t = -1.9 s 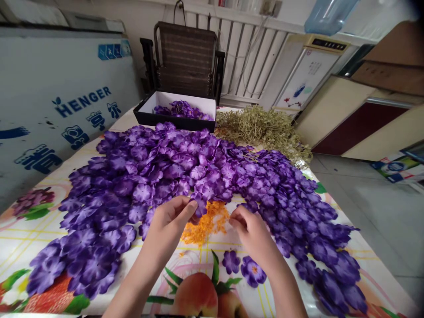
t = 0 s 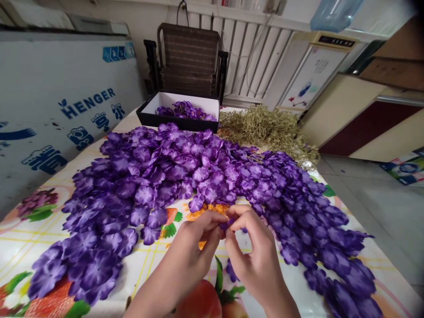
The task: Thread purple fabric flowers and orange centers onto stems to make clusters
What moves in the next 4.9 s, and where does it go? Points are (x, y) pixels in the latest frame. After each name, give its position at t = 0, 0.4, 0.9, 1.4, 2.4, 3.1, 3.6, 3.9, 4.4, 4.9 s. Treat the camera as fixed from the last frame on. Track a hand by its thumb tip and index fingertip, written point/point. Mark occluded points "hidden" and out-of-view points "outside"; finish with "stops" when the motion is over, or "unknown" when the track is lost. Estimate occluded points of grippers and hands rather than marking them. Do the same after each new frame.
small purple fabric flower: (225, 226) (232, 228) (242, 221) (236, 221) (240, 227) (245, 236) (250, 234) (241, 234) (249, 227) (231, 230)
purple fabric flower: (156, 217) (156, 217) (156, 219) (161, 205) (216, 231) (218, 247) (225, 247) (219, 243) (207, 232) (231, 243)
left hand: (223, 230)/(231, 227) (226, 236)/(240, 231) (158, 220)/(153, 219) (159, 208)/(166, 203) (219, 230)/(216, 248) (224, 233)/(219, 279) (227, 230)/(206, 269) (225, 222)/(203, 263) (212, 215)/(198, 246) (223, 237)/(221, 255)
right hand: (232, 233)/(232, 238) (232, 235)/(236, 237) (238, 219)/(237, 221) (230, 220)/(230, 218) (238, 226)/(233, 226) (248, 232)/(241, 233) (252, 229)/(248, 228) (240, 231)/(236, 233) (245, 229)/(244, 231) (230, 247)/(229, 246)

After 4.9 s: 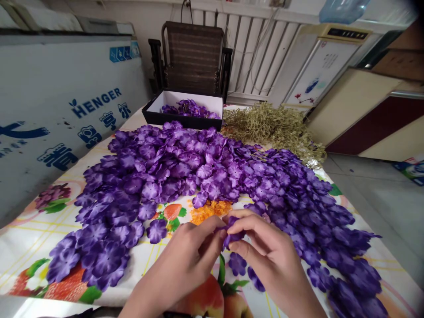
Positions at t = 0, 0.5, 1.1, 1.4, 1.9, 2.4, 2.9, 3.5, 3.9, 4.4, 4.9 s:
small purple fabric flower: (233, 223) (234, 221) (251, 223) (269, 281) stops
purple fabric flower: (232, 236) (230, 231) (246, 228) (268, 281) stops
purple fabric flower: (227, 232) (227, 232) (227, 232) (227, 232) (227, 232) (229, 223) (229, 223) (230, 228) (231, 229) (233, 230) (207, 201)
left hand: (225, 231)/(223, 248) (224, 234)/(223, 249) (225, 232)/(225, 238) (226, 230)/(224, 236) (223, 227)/(224, 230) (226, 217)/(224, 222) (233, 219)/(229, 225) (231, 223)/(230, 228) (236, 231)/(234, 231) (238, 231)/(232, 236) (209, 201)/(202, 207)
right hand: (232, 240)/(231, 238) (238, 234)/(232, 237) (253, 231)/(247, 217) (278, 260)/(268, 248) (254, 226)/(248, 219) (253, 211)/(251, 215) (233, 228)/(229, 235) (238, 223)/(237, 200) (237, 227)/(238, 200) (240, 226)/(239, 200) (249, 216)/(243, 214)

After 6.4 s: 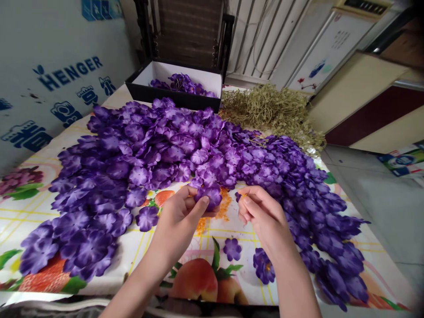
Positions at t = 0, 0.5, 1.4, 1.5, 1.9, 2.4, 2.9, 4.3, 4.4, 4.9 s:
purple fabric flower: (209, 198) (213, 201) (221, 208) (221, 207) (228, 215) (232, 220) (254, 238) stops
small purple fabric flower: hidden hidden hidden hidden hidden hidden (246, 196) (259, 199) (259, 200) (240, 206)
orange flower center: (243, 195) (244, 198) (226, 209) (225, 209) hidden hidden hidden (253, 236) stops
left hand: (214, 196)/(203, 201) (217, 200)/(208, 205) (224, 210)/(220, 215) (224, 212)/(221, 216) (221, 220)/(227, 224) (218, 226)/(233, 219) (213, 219)/(216, 197) (218, 215)/(223, 216) (218, 215)/(223, 216) (229, 216)/(225, 224)
right hand: (243, 197)/(239, 196) (245, 199)/(243, 197) (228, 209)/(229, 217) (228, 211)/(231, 219) (229, 217)/(226, 210) (243, 216)/(237, 230) (247, 233)/(242, 233) (257, 196)/(257, 193) (258, 195)/(257, 195) (243, 201)/(243, 184)

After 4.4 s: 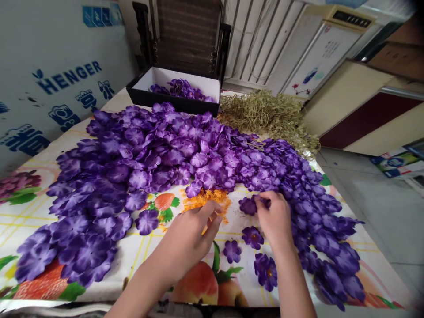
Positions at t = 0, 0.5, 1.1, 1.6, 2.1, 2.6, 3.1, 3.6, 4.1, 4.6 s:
small purple fabric flower: (258, 202) (241, 207) (227, 215) (222, 218) (202, 200) (204, 204) (206, 201) (217, 209) (220, 216) (223, 212)
orange flower center: hidden hidden hidden hidden hidden (226, 203) (225, 210) (222, 214) hidden hidden
left hand: (218, 217)/(223, 218) (230, 217)/(226, 226) (226, 211)/(225, 227) (223, 211)/(219, 218) (204, 193)/(199, 206) (206, 196)/(205, 207) (209, 201)/(207, 203) (220, 212)/(220, 218) (222, 220)/(230, 223) (190, 189)/(187, 185)
right hand: (257, 197)/(256, 198) (242, 202)/(243, 186) (231, 211)/(230, 195) (231, 205)/(231, 193) (230, 221)/(225, 221) (225, 216)/(219, 209) (224, 210)/(223, 209) (223, 213)/(221, 216) (223, 211)/(221, 205) (226, 205)/(224, 207)

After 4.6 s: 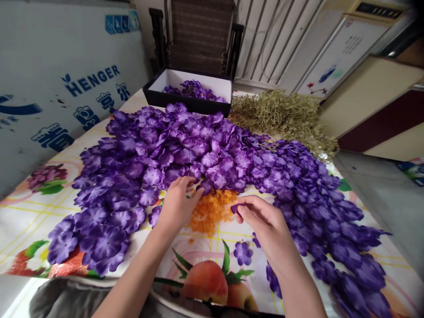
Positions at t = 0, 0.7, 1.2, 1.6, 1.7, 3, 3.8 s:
small purple fabric flower: (237, 210) (239, 206) (241, 204) (252, 203) (255, 203) (242, 210) (247, 208)
purple fabric flower: (205, 186) (215, 193) (223, 199) (224, 206) (223, 206) (223, 207) (232, 213)
left hand: (201, 188)/(197, 183) (197, 181)/(200, 187) (219, 195)/(217, 216) (226, 200)/(225, 219) (225, 199)/(224, 217) (228, 203)/(230, 219) (232, 203)/(233, 207)
right hand: (238, 204)/(235, 206) (238, 203)/(236, 203) (242, 204)/(238, 202) (252, 201)/(249, 199) (254, 202)/(252, 200) (243, 210)/(239, 205) (249, 207)/(244, 204)

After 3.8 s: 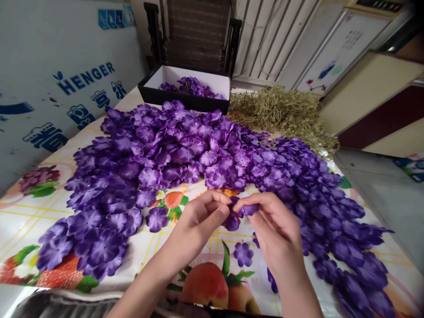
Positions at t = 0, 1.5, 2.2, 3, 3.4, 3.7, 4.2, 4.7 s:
small purple fabric flower: (248, 209) (249, 212) (251, 207) (249, 213) (238, 209) (236, 212) (292, 231) hidden
purple fabric flower: (231, 215) (226, 212) (229, 206) (229, 212) (232, 215) (231, 216) (285, 234) hidden
left hand: (231, 204)/(232, 208) (220, 196)/(217, 189) (226, 202)/(228, 215) (225, 201)/(227, 215) (229, 209)/(230, 219) (229, 215)/(237, 219) (211, 215)/(213, 218) (207, 221)/(218, 225)
right hand: (249, 208)/(245, 205) (250, 207)/(245, 209) (250, 205)/(245, 205) (249, 208)/(248, 209) (243, 216)/(238, 223) (240, 217)/(243, 222) (283, 229)/(279, 227) (259, 214)/(255, 211)

